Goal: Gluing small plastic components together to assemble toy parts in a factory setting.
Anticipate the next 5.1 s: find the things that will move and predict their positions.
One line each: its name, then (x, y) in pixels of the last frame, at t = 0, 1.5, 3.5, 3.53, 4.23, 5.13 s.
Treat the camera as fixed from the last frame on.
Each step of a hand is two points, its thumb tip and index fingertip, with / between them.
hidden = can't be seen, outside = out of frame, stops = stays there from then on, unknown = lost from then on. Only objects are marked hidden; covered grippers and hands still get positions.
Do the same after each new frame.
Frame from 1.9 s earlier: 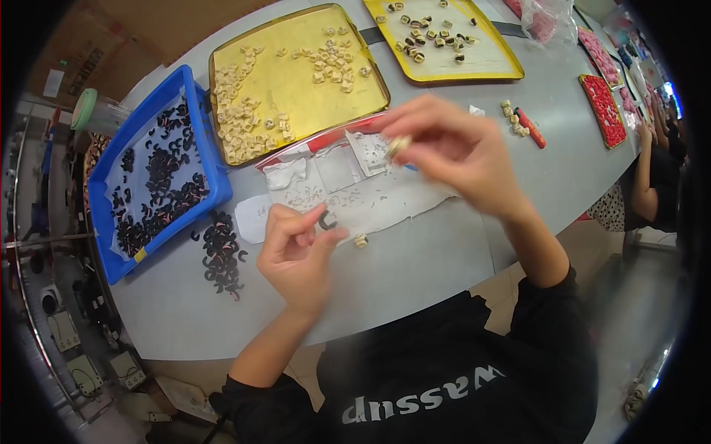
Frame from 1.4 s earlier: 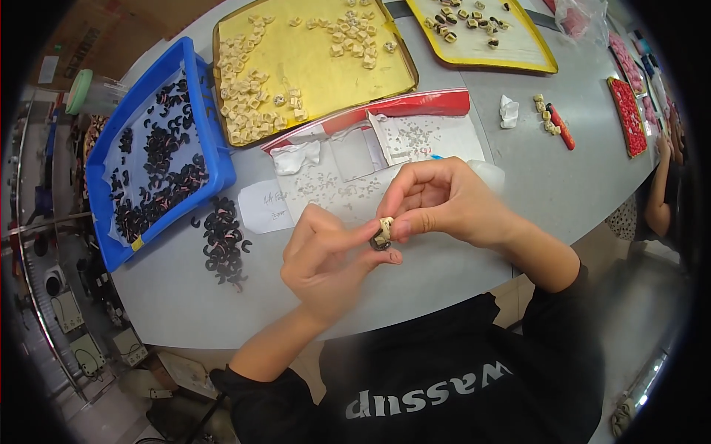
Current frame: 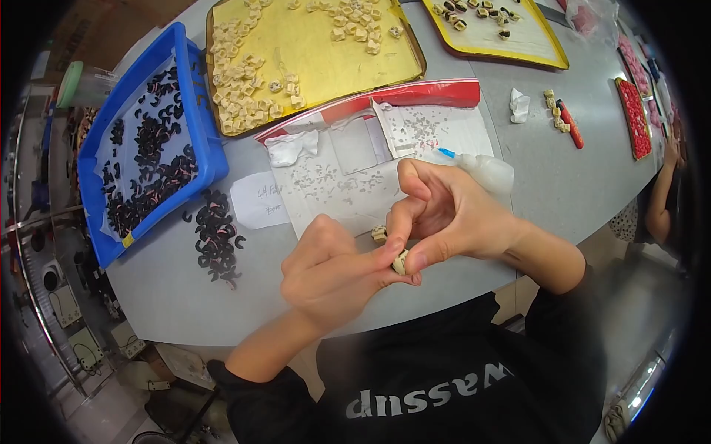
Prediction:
black C-shaped plastic piece: hidden hidden hidden hidden (376, 245) (350, 206)
cream plastic toy head: (401, 263) (420, 320) (392, 261) (392, 261) (384, 245) (350, 209)
left hand: (407, 269)/(390, 251) (417, 318)/(400, 319) (380, 270)/(400, 238) (380, 270)/(400, 237) (368, 256)/(374, 237) (217, 291)/(202, 288)
right hand: (414, 270)/(425, 198) (432, 332)/(429, 238) (404, 264)/(401, 244) (404, 264)/(401, 244) (455, 210)/(449, 152) (488, 173)/(484, 150)

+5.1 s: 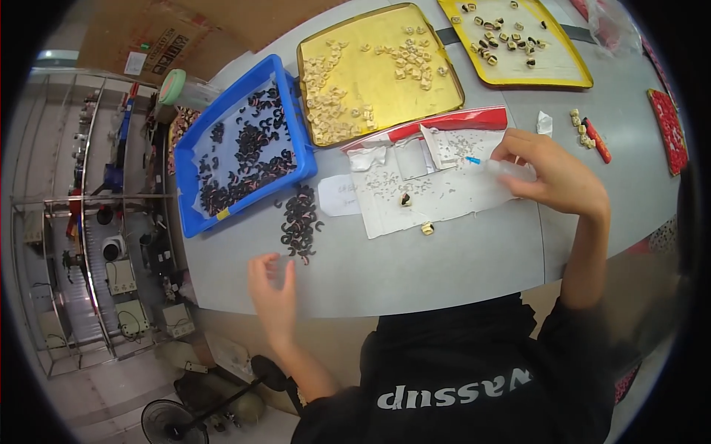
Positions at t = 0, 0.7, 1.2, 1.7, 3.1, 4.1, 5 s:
glue bottle with blue nozzle: (511, 172) (515, 107) (500, 123) (495, 137) (483, 165) (483, 163) (487, 158)
black C-shaped plastic piece: hidden hidden (448, 218) (449, 227) (432, 228) stops
left hand: (290, 265)/(278, 260) (303, 258)/(301, 256) (443, 226)/(443, 209) (454, 238)/(446, 216) (446, 239)/(423, 216) (442, 235)/(425, 218) (445, 242)/(423, 218)
right hand: (511, 181)/(507, 163) (530, 83)/(493, 81) (501, 112)/(489, 108) (517, 110)/(483, 123) (486, 146)/(476, 147) (486, 145)/(478, 149) (489, 137)/(480, 143)

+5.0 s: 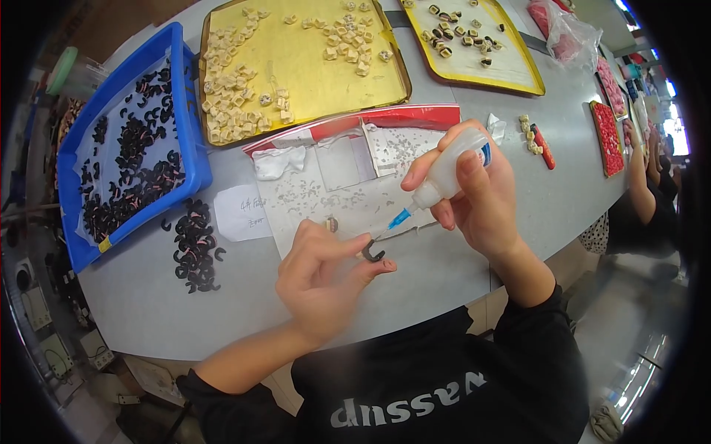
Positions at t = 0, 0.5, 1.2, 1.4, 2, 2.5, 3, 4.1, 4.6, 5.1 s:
glue bottle with blue nozzle: (451, 170) (447, 174) (427, 195) stops
black C-shaped plastic piece: (371, 255) (328, 221) (320, 218) (328, 223) (364, 240) (377, 247) hidden (401, 307) hidden hidden
cream plastic toy head: (532, 145) (532, 145) (532, 145) (534, 145) (411, 212) (389, 244) (393, 262) (409, 306) hidden hidden
left hand: (388, 269)/(363, 244) (345, 228)/(324, 212) (334, 222)/(315, 206) (343, 229)/(322, 212) (376, 249)/(362, 227) (388, 256)/(375, 233) (388, 263)/(382, 254) (416, 314)/(411, 296) (386, 307)/(368, 311) (396, 350)/(394, 352)
right hand: (472, 148)/(448, 151) (459, 178)/(461, 155) (530, 153)/(541, 146) (535, 152)/(543, 147) (428, 219)/(433, 205) (405, 250)/(401, 238) (404, 266)/(408, 245) (419, 313)/(424, 249) (400, 333)/(413, 286) (424, 393)/(433, 366)

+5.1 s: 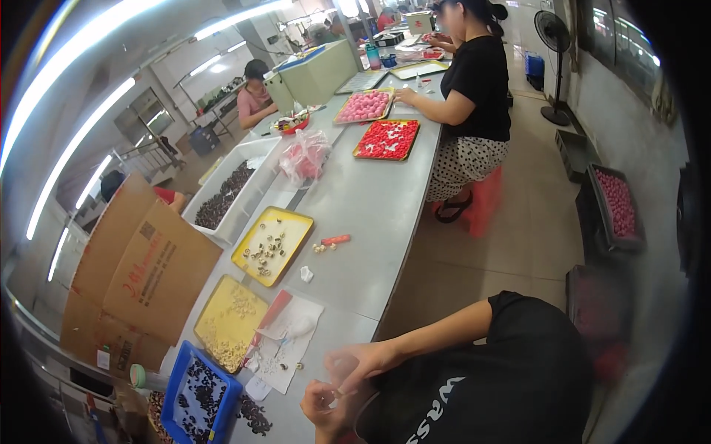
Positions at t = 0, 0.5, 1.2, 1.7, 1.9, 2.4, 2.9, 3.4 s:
cream plastic toy head: hidden hidden (376, 421) (345, 403) (333, 395) (329, 390) (337, 387) (343, 388)
left hand: (351, 390)/(331, 387) (357, 410)/(345, 417) (383, 418)/(365, 421) (346, 407)/(334, 394) (336, 399)/(335, 388) (330, 395)/(336, 387) (340, 389)/(343, 381) (344, 390)/(347, 380)
right hand: (345, 390)/(336, 376) (364, 417)/(359, 413) (380, 421)/(381, 420) (348, 403)/(327, 410) (339, 395)/(321, 397) (335, 386)/(316, 388) (343, 385)/(325, 385) (350, 387)/(332, 388)

